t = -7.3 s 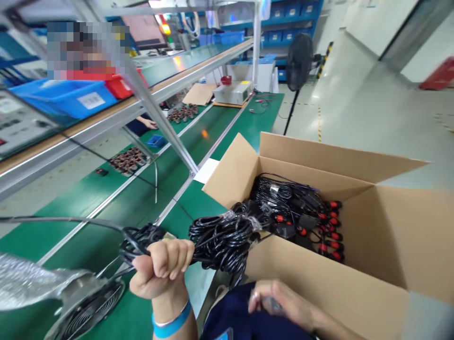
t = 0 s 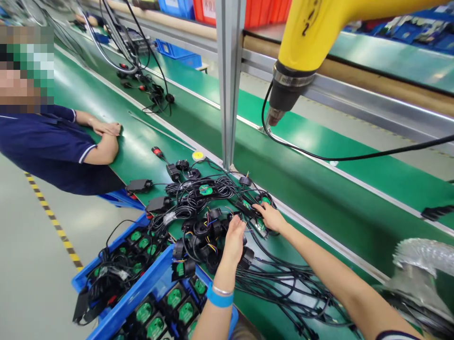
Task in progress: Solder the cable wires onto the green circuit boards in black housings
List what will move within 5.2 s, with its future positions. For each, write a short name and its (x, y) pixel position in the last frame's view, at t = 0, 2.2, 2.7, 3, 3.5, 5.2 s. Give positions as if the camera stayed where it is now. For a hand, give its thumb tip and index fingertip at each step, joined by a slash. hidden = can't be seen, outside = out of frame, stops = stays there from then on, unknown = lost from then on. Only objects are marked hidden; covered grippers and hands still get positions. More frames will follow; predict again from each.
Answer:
black circuit board housing with cable: (245, 205) hidden (260, 227) (259, 224) (257, 211) (249, 225)
pair of black circuit board housings with cables: (262, 217) (262, 217) (262, 217) (273, 233) (285, 229) (273, 236)
left hand: (244, 223)/(240, 216) (313, 219)/(306, 216) (251, 216)/(259, 216) (247, 214)/(257, 214) (241, 209)/(256, 211) unknown
right hand: (259, 218)/(257, 209) outside (272, 233)/(272, 225) (272, 234)/(270, 227) (272, 222)/(274, 220) (273, 239)/(268, 235)

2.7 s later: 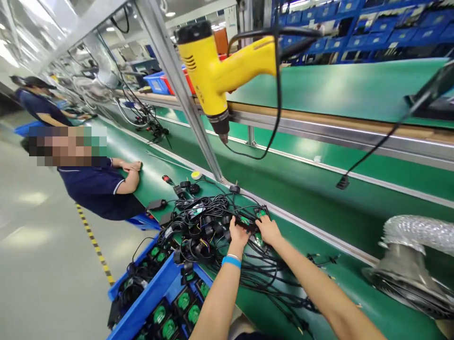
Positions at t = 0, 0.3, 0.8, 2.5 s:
black circuit board housing with cable: (245, 225) (243, 222) (235, 209) (223, 219)
left hand: (235, 216)/(244, 216) (233, 215)/(244, 214) (225, 211)/(238, 210) unknown
right hand: (255, 229)/(255, 222) (256, 230)/(256, 224) (250, 217)/(253, 216) (257, 234)/(254, 231)

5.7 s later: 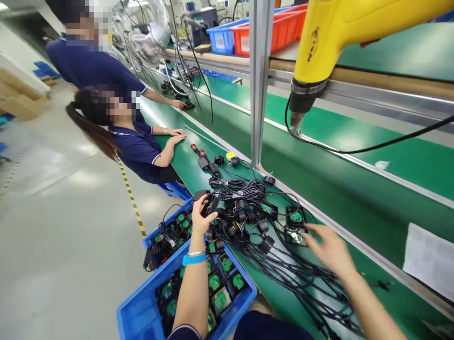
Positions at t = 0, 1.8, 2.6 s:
black circuit board housing with cable: (207, 203) outside (146, 185)
black circuit board housing with cable: (268, 210) (276, 98) (154, 133)
left hand: (218, 211)/(208, 196) outside (191, 208)/(179, 202)
right hand: (294, 231)/(294, 223) (247, 157)/(266, 139) (160, 143)/(174, 136)

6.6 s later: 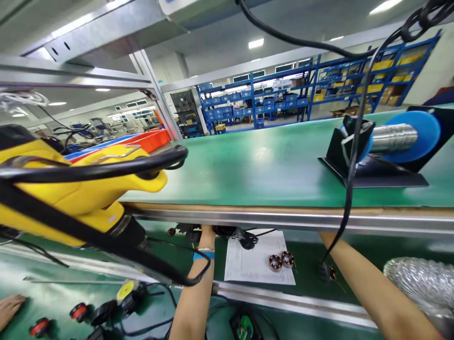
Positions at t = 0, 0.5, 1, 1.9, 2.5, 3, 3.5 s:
black circuit board housing with cable: hidden hidden (284, 236) (264, 243) hidden hidden hidden
pair of black circuit board housings with cables: (245, 327) (245, 327) (245, 327) outside hidden hidden hidden

